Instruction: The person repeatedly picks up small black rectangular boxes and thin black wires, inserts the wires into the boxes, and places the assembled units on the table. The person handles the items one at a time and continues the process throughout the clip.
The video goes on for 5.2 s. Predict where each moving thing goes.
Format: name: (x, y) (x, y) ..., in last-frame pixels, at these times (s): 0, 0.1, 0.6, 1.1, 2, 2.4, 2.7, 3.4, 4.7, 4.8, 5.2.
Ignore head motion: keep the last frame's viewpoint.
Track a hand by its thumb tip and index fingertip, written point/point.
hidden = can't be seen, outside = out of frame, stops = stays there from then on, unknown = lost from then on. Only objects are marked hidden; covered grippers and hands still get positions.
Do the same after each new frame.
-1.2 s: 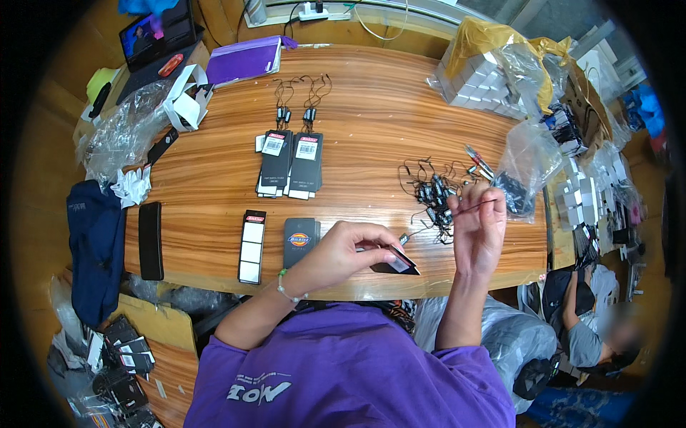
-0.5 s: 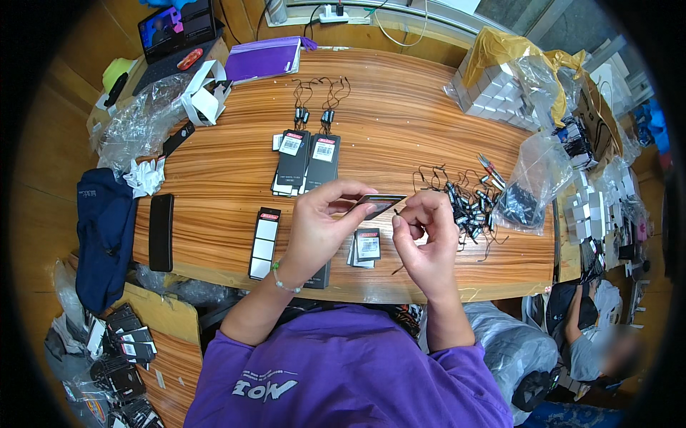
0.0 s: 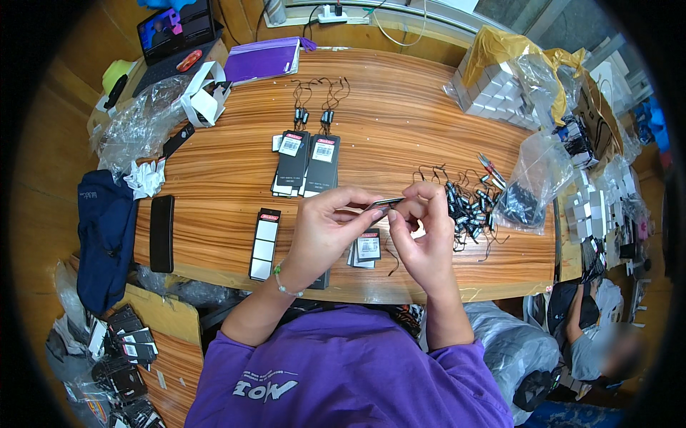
black hang tag with small barcode label: (381, 205) (381, 206) (385, 204) (363, 192) (381, 208) (361, 197) (372, 194) (327, 197) (347, 177) (343, 184) (309, 171)
black string with plastic seal: (392, 246) (393, 246) (389, 240) (389, 223) (390, 175) (382, 163) (381, 158) (315, 145) (337, 145) (338, 149) (329, 149)
narrow black tag with white panels: (265, 244) (265, 244) (265, 244) (265, 244) (265, 244) (262, 246) (259, 232) (283, 189) (291, 181) (298, 182) (292, 171)
left hand: (376, 213)/(379, 199) (377, 215)/(381, 202) (376, 225)/(384, 212) (372, 221)/(382, 214) (297, 193)/(295, 164) (264, 239)/(262, 204) (257, 227)/(252, 208) (293, 169)/(287, 149) (300, 176)/(306, 169) (305, 174)/(308, 168) (307, 167)/(306, 154)
right hand: (394, 213)/(406, 193) (395, 214)/(406, 194) (394, 212)/(401, 189) (424, 178)/(418, 180) (431, 107)/(425, 75) (421, 116)/(428, 82) (387, 122)/(383, 89) (312, 156)/(310, 133) (396, 83)/(385, 80) (393, 86)/(382, 83) (366, 101)/(350, 95)

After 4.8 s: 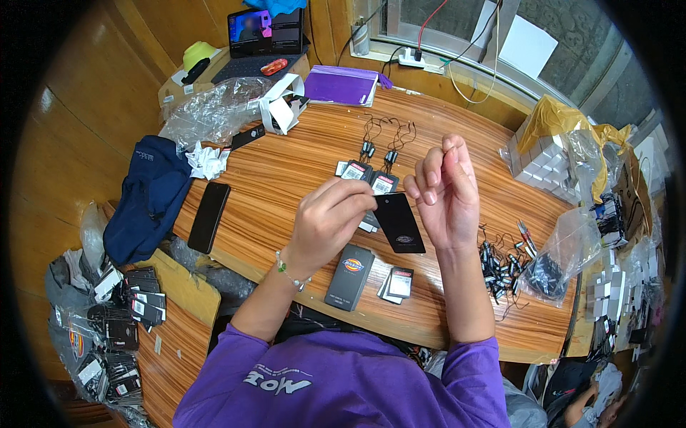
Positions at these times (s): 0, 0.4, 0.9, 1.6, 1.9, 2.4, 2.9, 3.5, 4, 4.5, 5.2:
black hang tag with small barcode label: (399, 223) (371, 203) (387, 220) (382, 213) (381, 205) (369, 213) (364, 220) (377, 223) (378, 222) (376, 232) (377, 235)
black string with plastic seal: (401, 192) (393, 190) (389, 187) (404, 189) (395, 189) (379, 186) (365, 185) (370, 188) (373, 188) (373, 203) (379, 200)
narrow black tag with white panels: (362, 211) (358, 200) (359, 216) (360, 242) (359, 242) (359, 244) (373, 243) (372, 226) (373, 226) (370, 235) (369, 246)
left hand: (366, 205)/(370, 201) (368, 199)/(371, 188) (402, 227)/(391, 175) (383, 208)/(376, 194) (382, 202)/(376, 195) (364, 197)/(365, 188) (359, 194)/(362, 175) (362, 194)/(367, 175) (360, 198)/(368, 183) (361, 210)/(369, 195) (368, 207)/(371, 189)
right hand: (459, 148)/(450, 143) (434, 156)/(422, 148) (435, 156)/(430, 155) (466, 147)/(460, 144) (459, 148)/(452, 144) (419, 164)/(415, 155) (388, 188)/(387, 171) (385, 188)/(390, 172) (383, 194)/(388, 177) (383, 203)/(387, 183) (393, 187)/(374, 168)

